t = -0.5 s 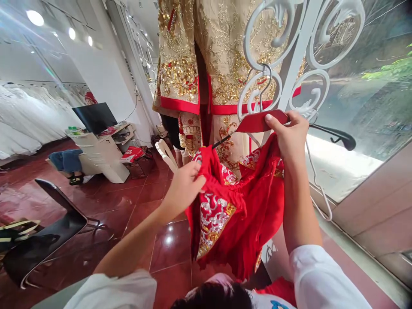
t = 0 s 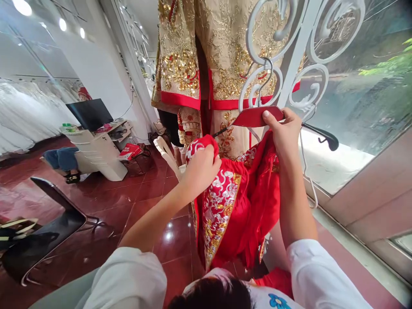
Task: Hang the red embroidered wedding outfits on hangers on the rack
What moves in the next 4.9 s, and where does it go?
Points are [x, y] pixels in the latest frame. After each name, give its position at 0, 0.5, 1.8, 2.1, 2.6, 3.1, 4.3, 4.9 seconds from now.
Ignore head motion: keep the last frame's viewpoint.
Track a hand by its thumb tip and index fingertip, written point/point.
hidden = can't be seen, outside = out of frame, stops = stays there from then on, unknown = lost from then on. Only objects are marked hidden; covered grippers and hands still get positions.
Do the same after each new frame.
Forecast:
red embroidered skirt: [235, 202] [233, 200] [252, 206] [252, 193] [236, 195] [229, 198] [230, 189] [234, 192]
red hanger with black arms: [257, 117] [257, 117] [243, 115] stops
left hand: [222, 157]/[217, 160] [210, 141]/[203, 145] [213, 130]/[204, 137] [209, 130]/[196, 134] [211, 132]/[198, 135] [211, 133]/[196, 135] [187, 70]/[193, 96] [185, 146]/[180, 138]
right hand: [264, 111]/[272, 121] [265, 111]/[273, 120] [348, 140]/[351, 133] [352, 114]/[356, 105] [290, 142]/[288, 130] [304, 129]/[301, 139] [247, 114]/[257, 121] [242, 120]/[265, 119]

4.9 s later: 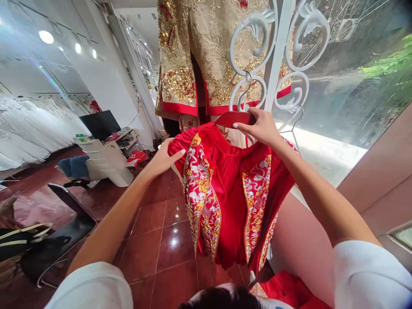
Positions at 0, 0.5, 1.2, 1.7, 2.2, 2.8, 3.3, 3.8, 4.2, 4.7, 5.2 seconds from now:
red embroidered skirt: [229, 189] [229, 188] [221, 193] [225, 189] [233, 190] [238, 183] [245, 188] [242, 183] [242, 186] [239, 184] [239, 182]
red hanger with black arms: [234, 119] [236, 120] [235, 120] [235, 120] [244, 120] stops
left hand: [183, 149]/[179, 142] [189, 174]/[183, 186] [181, 122]/[185, 133] [178, 103]/[171, 122] [209, 132]/[211, 134] [202, 117]/[199, 134] [214, 130]/[205, 143] [215, 154]/[211, 149] [236, 185]/[229, 186] [231, 195]/[230, 202] [225, 213]/[229, 219]
right hand: [231, 124]/[252, 122] [232, 125]/[253, 122] [232, 125]/[252, 123] [232, 126]/[249, 122] [271, 124]/[290, 127] [316, 106]/[313, 126] unknown

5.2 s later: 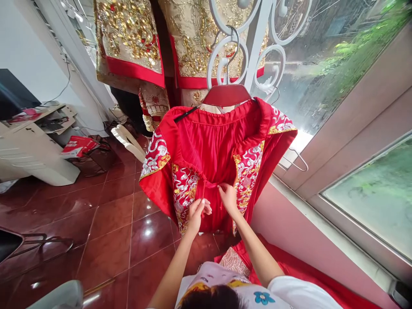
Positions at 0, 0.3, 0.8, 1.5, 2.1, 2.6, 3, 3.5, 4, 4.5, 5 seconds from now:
red embroidered skirt: [216, 167] [215, 166] [215, 166] [213, 169] [213, 171] [211, 176] [196, 173] [197, 173] [221, 169] [220, 166] [212, 171]
red hanger with black arms: [227, 95] [227, 95] [227, 95] [227, 95] [227, 95] [227, 95] [219, 90] [218, 95] [225, 95] stops
left hand: [204, 200]/[207, 205] [205, 208]/[204, 225] [216, 197]/[217, 198] [218, 190]/[221, 192] [209, 191]/[211, 191] unknown
right hand: [219, 186]/[218, 186] [219, 182]/[217, 182] [216, 187]/[219, 192] [219, 156]/[226, 164] [234, 151]/[234, 160] [266, 120]/[262, 120] [260, 125]/[257, 139] [269, 123]/[263, 136] [278, 108]/[286, 125] [267, 131]/[271, 112] [228, 158]/[234, 163]

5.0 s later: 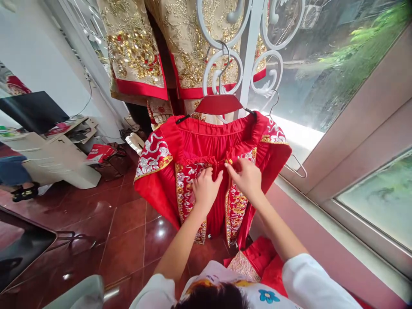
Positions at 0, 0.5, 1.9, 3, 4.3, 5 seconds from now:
left hand: [218, 173]/[213, 173] [236, 200]/[235, 208] [215, 188]/[210, 195] [196, 200]/[195, 204] [138, 150]/[131, 147] [130, 168]/[115, 175]
right hand: [229, 163]/[235, 168] [230, 180]/[232, 183] [223, 195]/[227, 197] [221, 201]/[219, 199] [267, 144]/[261, 135] [225, 143]/[225, 145]

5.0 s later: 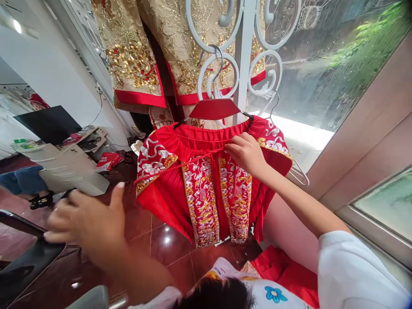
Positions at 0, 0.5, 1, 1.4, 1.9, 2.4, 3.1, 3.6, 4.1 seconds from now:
red embroidered skirt: [216, 180] [214, 183] [219, 188] [218, 188] [217, 183] [214, 184] [216, 182] [218, 181] [219, 179]
left hand: [125, 179]/[110, 187] [208, 164]/[214, 166] [189, 156]/[191, 157] [198, 130]/[195, 133] [222, 139]/[217, 145] [206, 145]/[207, 150] [210, 146]/[199, 146] [207, 146]/[199, 147] [204, 137]/[202, 137]
right hand: [224, 148]/[225, 150] [231, 151]/[228, 153] [260, 138]/[265, 145] [244, 154]/[242, 156] [224, 135]/[214, 134] [238, 140]/[238, 142] [251, 143]/[254, 146] [246, 143]/[258, 150] [251, 130]/[249, 140]

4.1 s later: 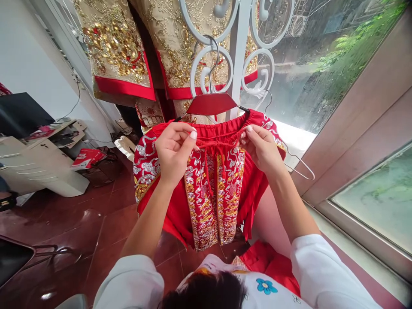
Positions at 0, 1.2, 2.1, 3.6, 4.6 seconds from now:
left hand: [196, 132]/[194, 132] [172, 137]/[175, 128] [175, 124]/[168, 129] [172, 187]/[170, 183] [160, 201]/[152, 202]
right hand: [245, 127]/[242, 137] [258, 120]/[257, 121] unknown

